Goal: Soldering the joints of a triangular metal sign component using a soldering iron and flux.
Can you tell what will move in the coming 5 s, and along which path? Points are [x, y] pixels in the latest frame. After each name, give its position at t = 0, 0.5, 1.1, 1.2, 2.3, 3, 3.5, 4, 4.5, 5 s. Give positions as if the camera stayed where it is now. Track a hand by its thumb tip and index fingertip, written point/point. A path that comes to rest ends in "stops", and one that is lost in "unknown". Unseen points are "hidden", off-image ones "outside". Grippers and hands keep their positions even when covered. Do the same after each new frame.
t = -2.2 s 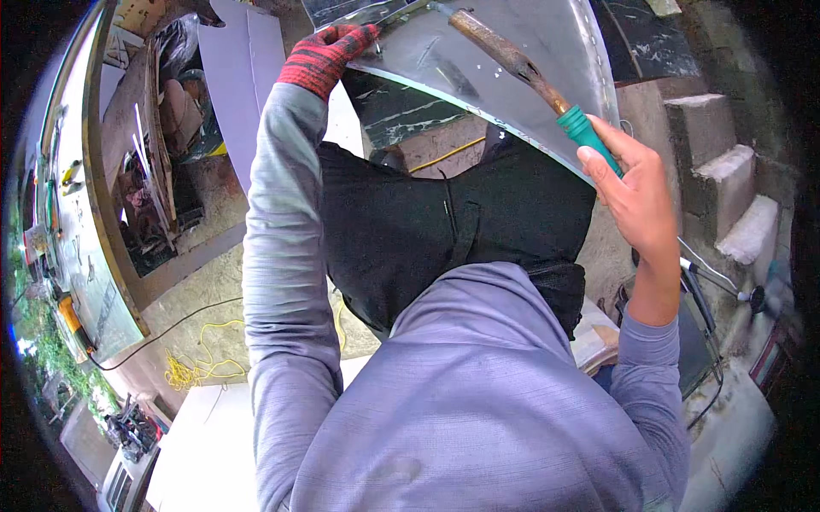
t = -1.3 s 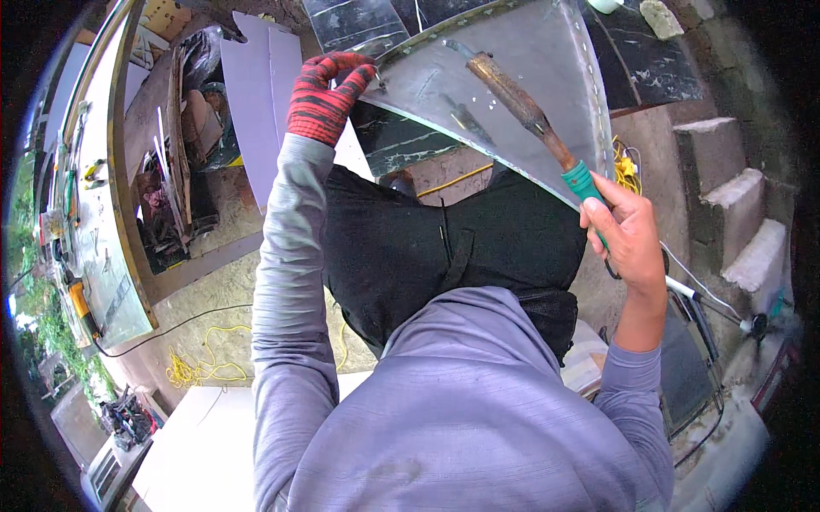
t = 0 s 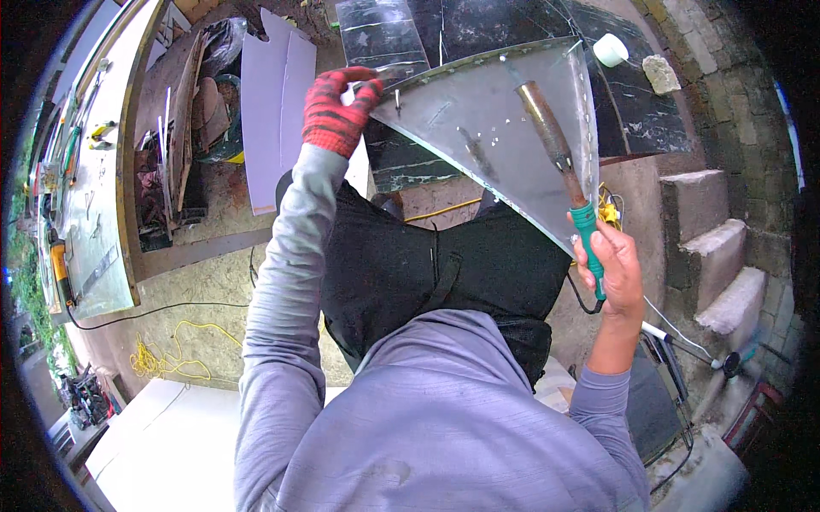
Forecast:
soldering iron with green handle: [568, 173] [697, 161] [683, 102] [680, 100] [661, 108] stops
left hand: [377, 89]/[368, 80] [310, 162]/[301, 156] [308, 162]/[303, 157] [307, 163]/[302, 158] [307, 166]/[302, 163] [296, 161]/[288, 156] [297, 156]/[288, 150] [292, 156]/[285, 151] [308, 161]/[301, 155] [314, 164]/[307, 159]
right hand: [596, 233]/[574, 221] [689, 210]/[687, 197] [669, 115]/[666, 120] [667, 113]/[664, 118] [671, 115]/[686, 125] [416, 303]/[412, 285] [378, 298]/[378, 285] [376, 295]/[381, 286] [390, 303]/[388, 292] [492, 205]/[490, 196]

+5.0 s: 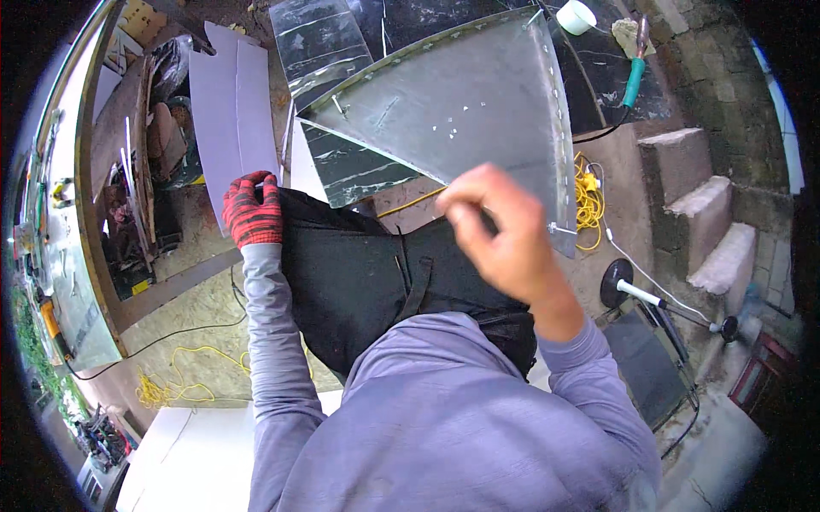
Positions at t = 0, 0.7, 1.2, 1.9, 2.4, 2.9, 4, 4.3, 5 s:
bunch of small solder bits: hidden hidden [67, 234] [67, 234] [67, 234] [72, 228] [229, 110] [356, 70] [438, 124]
left hand: [270, 180]/[263, 176] [288, 172]/[281, 168] [116, 297]/[98, 292] [95, 295]/[86, 287] [94, 299]/[84, 290] [94, 299]/[86, 289] [94, 296]/[85, 285] [84, 314]/[76, 302] [312, 228]/[311, 199]
right hand: [454, 210]/[449, 201] [463, 125]/[456, 113] [251, 184]/[234, 180] [72, 201]/[69, 205] [75, 197]/[71, 201] [81, 206]/[78, 200] [55, 187]/[65, 173] [364, 65]/[373, 60] [452, 114]/[449, 110]

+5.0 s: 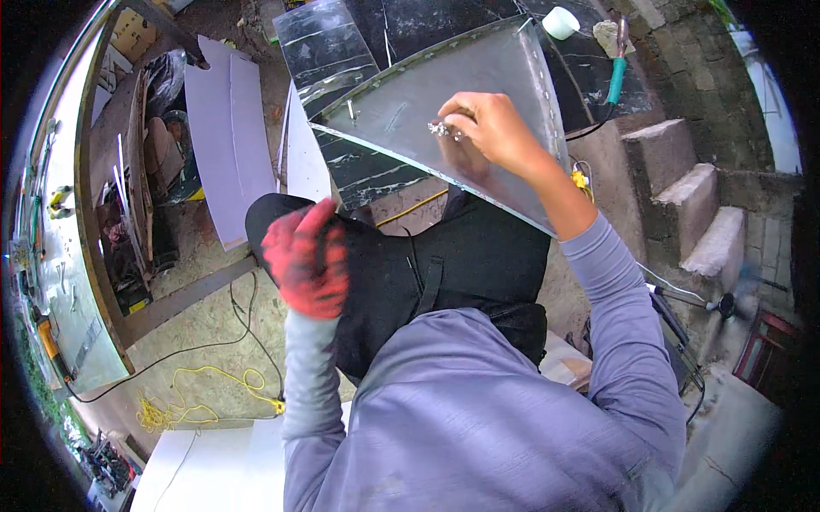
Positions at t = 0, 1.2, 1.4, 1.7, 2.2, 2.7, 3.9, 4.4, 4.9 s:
left hand: [326, 232]/[326, 202] [296, 196]/[288, 174] [275, 201]/[264, 181] [292, 188]/[281, 171] stops
right hand: [451, 119]/[447, 116] [454, 131]/[452, 127] [461, 126]/[458, 123] [451, 126]/[449, 124] [473, 120]/[471, 114] [486, 106]/[486, 101] [386, 137]/[393, 130] [369, 134]/[374, 128] [383, 145]/[372, 140]

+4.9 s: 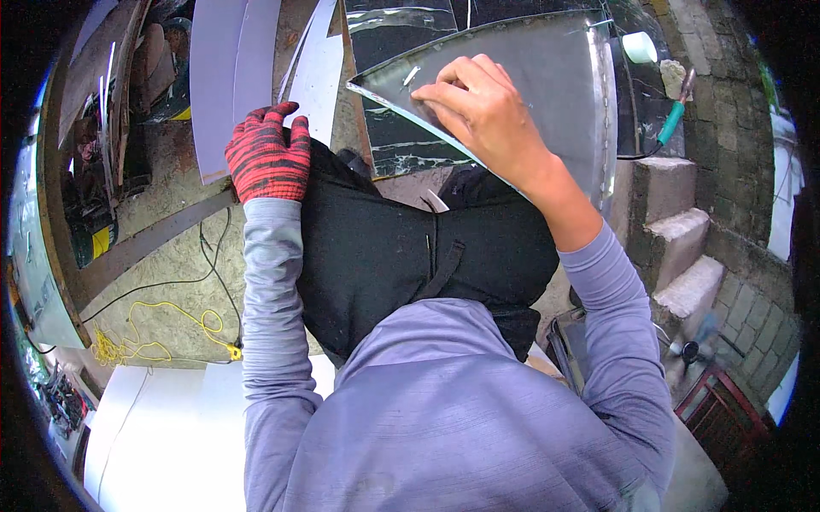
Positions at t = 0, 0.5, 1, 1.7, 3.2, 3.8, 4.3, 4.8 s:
soldering iron with green handle: [678, 108] [678, 108] [678, 108] [683, 111] [550, 106] [548, 105] [549, 100] [548, 97]
right hand: [437, 108]/[427, 98] [437, 107]/[426, 95] [663, 70]/[665, 53] [670, 115]/[669, 117] [612, 140]/[603, 101] [609, 137]/[599, 99] [608, 130]/[597, 92] [610, 125]/[596, 86]

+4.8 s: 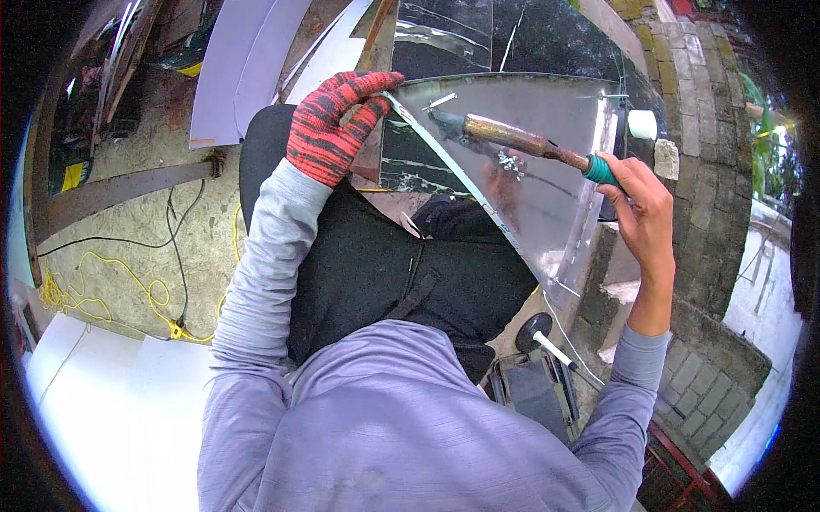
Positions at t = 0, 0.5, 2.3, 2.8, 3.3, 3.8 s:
soldering iron with green handle: [555, 151] [557, 150] [556, 152] [559, 150] [558, 149] [634, 156]
left hand: [384, 107]/[397, 78] [383, 107]/[397, 79] [382, 104]/[398, 79] [382, 104]/[397, 79] [380, 103]/[395, 79] [367, 101]/[380, 72]
right hand: [604, 189]/[601, 152] [606, 186]/[603, 150] [604, 189]/[602, 154] [609, 188]/[606, 152] [609, 187]/[606, 150] [644, 217]/[660, 191]

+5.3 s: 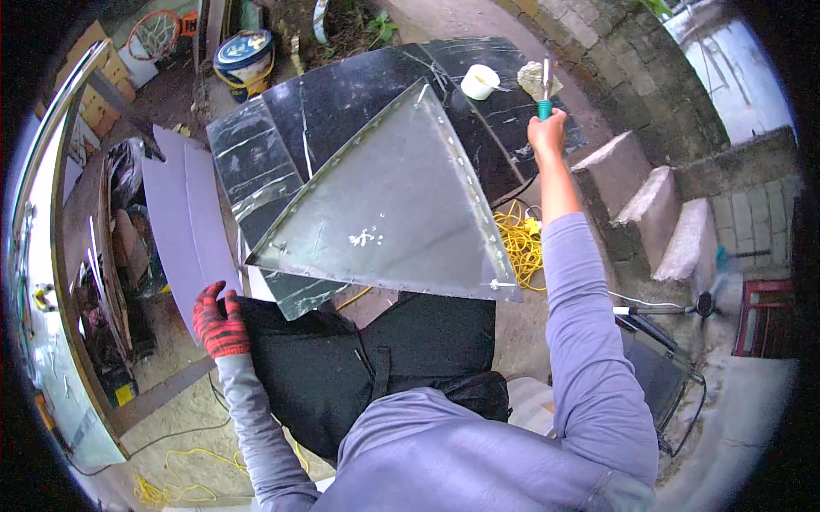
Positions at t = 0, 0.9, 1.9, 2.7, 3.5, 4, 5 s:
right hand: [537, 118]/[556, 111] [380, 236]/[375, 232] [365, 237]/[368, 229] [366, 234]/[373, 228] [306, 246]/[310, 239] [316, 252]/[303, 252] [311, 249]/[296, 249]

